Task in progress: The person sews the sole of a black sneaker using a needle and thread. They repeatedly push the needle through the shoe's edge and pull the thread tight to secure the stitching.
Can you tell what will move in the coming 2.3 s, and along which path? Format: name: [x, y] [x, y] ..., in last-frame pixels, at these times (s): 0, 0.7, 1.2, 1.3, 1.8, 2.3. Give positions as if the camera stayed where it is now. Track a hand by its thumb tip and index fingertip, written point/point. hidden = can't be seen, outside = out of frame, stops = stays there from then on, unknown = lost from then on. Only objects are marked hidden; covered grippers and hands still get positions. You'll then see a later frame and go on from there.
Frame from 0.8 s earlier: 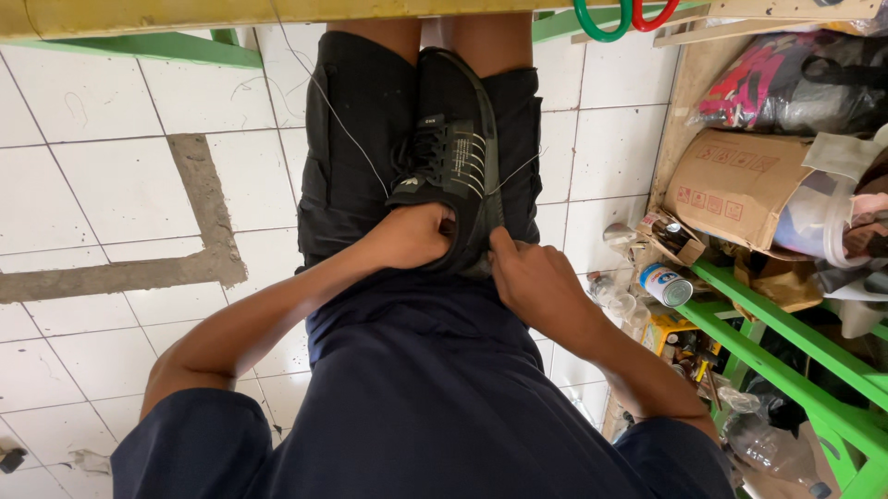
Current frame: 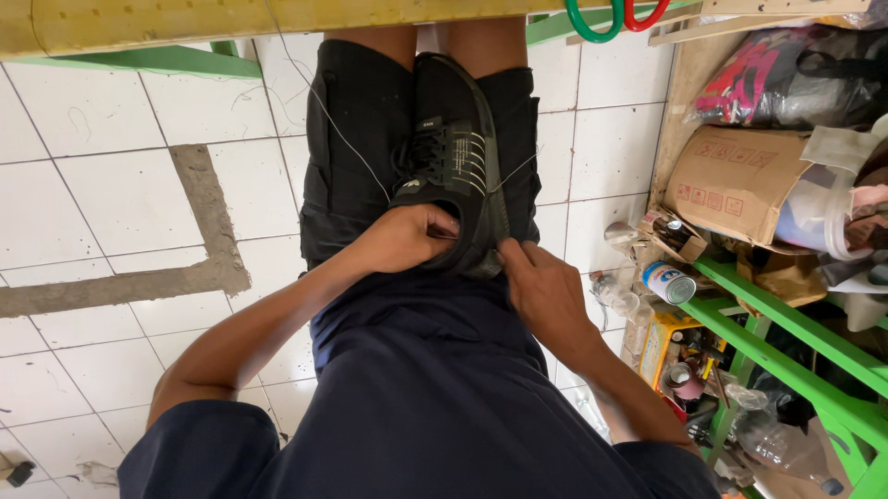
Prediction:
black sneaker: [451, 164] [461, 168] [473, 166] [472, 168] [471, 170] [469, 176]
needle with thread: hidden [515, 253] [514, 242] [509, 244] [507, 242] [352, 139]
left hand: [460, 249]/[471, 239] [457, 232]/[436, 247] [459, 218]/[457, 240] [457, 217]/[455, 237] [443, 215]/[445, 240] [360, 133]/[346, 148]
right hand: [502, 253]/[505, 262] [540, 252]/[529, 261] [531, 253]/[524, 245] [530, 255]/[522, 240] [508, 249]/[503, 252] [630, 170]/[628, 153]

